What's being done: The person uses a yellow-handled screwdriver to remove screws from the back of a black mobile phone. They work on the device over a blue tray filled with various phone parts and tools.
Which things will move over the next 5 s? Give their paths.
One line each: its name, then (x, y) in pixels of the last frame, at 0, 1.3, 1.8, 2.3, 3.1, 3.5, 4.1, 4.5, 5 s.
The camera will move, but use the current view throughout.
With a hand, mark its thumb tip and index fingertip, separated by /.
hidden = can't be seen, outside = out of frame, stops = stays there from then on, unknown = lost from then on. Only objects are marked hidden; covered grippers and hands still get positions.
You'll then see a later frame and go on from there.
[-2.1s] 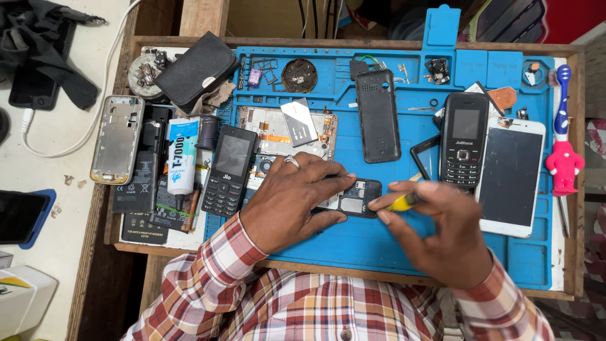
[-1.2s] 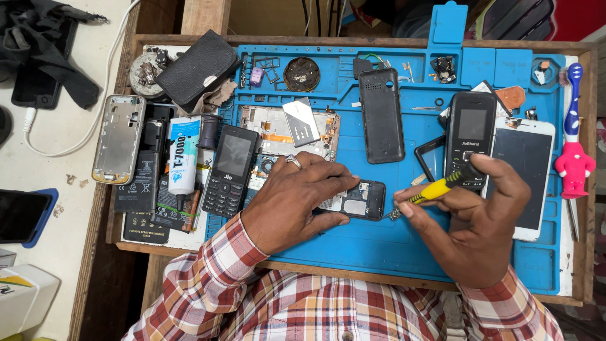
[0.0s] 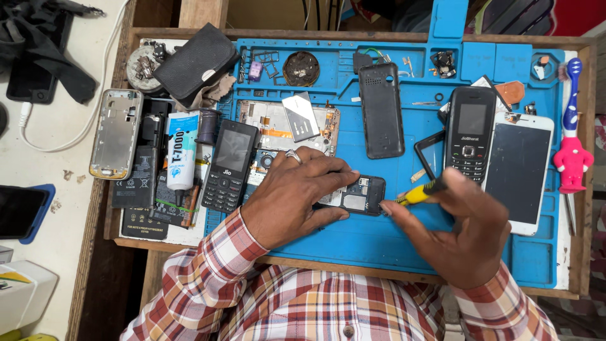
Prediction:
yellow-handled screwdriver: (417, 194) (409, 204) (407, 201) (444, 186) (418, 198) (411, 198) (409, 201) (413, 233) (399, 230)
black phone with open back: (353, 194) (354, 194) (351, 195) (353, 196) (347, 198) (347, 198) (346, 198) (345, 198) (341, 199)
left hand: (341, 219)/(353, 177) (342, 219)/(354, 176) (341, 219)/(353, 177) (341, 221)/(354, 173) (325, 219)/(346, 186) (324, 219)/(346, 186) (324, 219)/(345, 186) stops
right hand: (394, 206)/(449, 172) (396, 218)/(430, 184) (397, 216)/(435, 175) (414, 205)/(486, 153) (396, 215)/(450, 172) (390, 214)/(440, 174) (390, 212)/(444, 180) (391, 235)/(406, 214) (382, 228)/(423, 208)

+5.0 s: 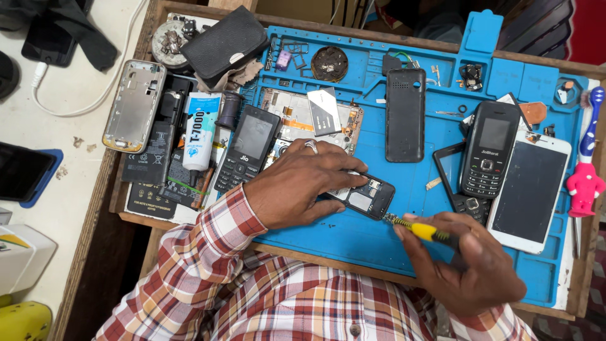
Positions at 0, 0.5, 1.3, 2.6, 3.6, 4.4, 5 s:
yellow-handled screwdriver: (424, 231) (449, 190) (446, 212) (441, 192) (436, 213) (423, 219) (431, 215)
right hand: (402, 228)/(458, 211) (425, 203)/(458, 187) (424, 216)/(498, 198) (420, 207)/(485, 174) (420, 217)/(457, 199) (403, 221)/(459, 194) (406, 216)/(474, 198)

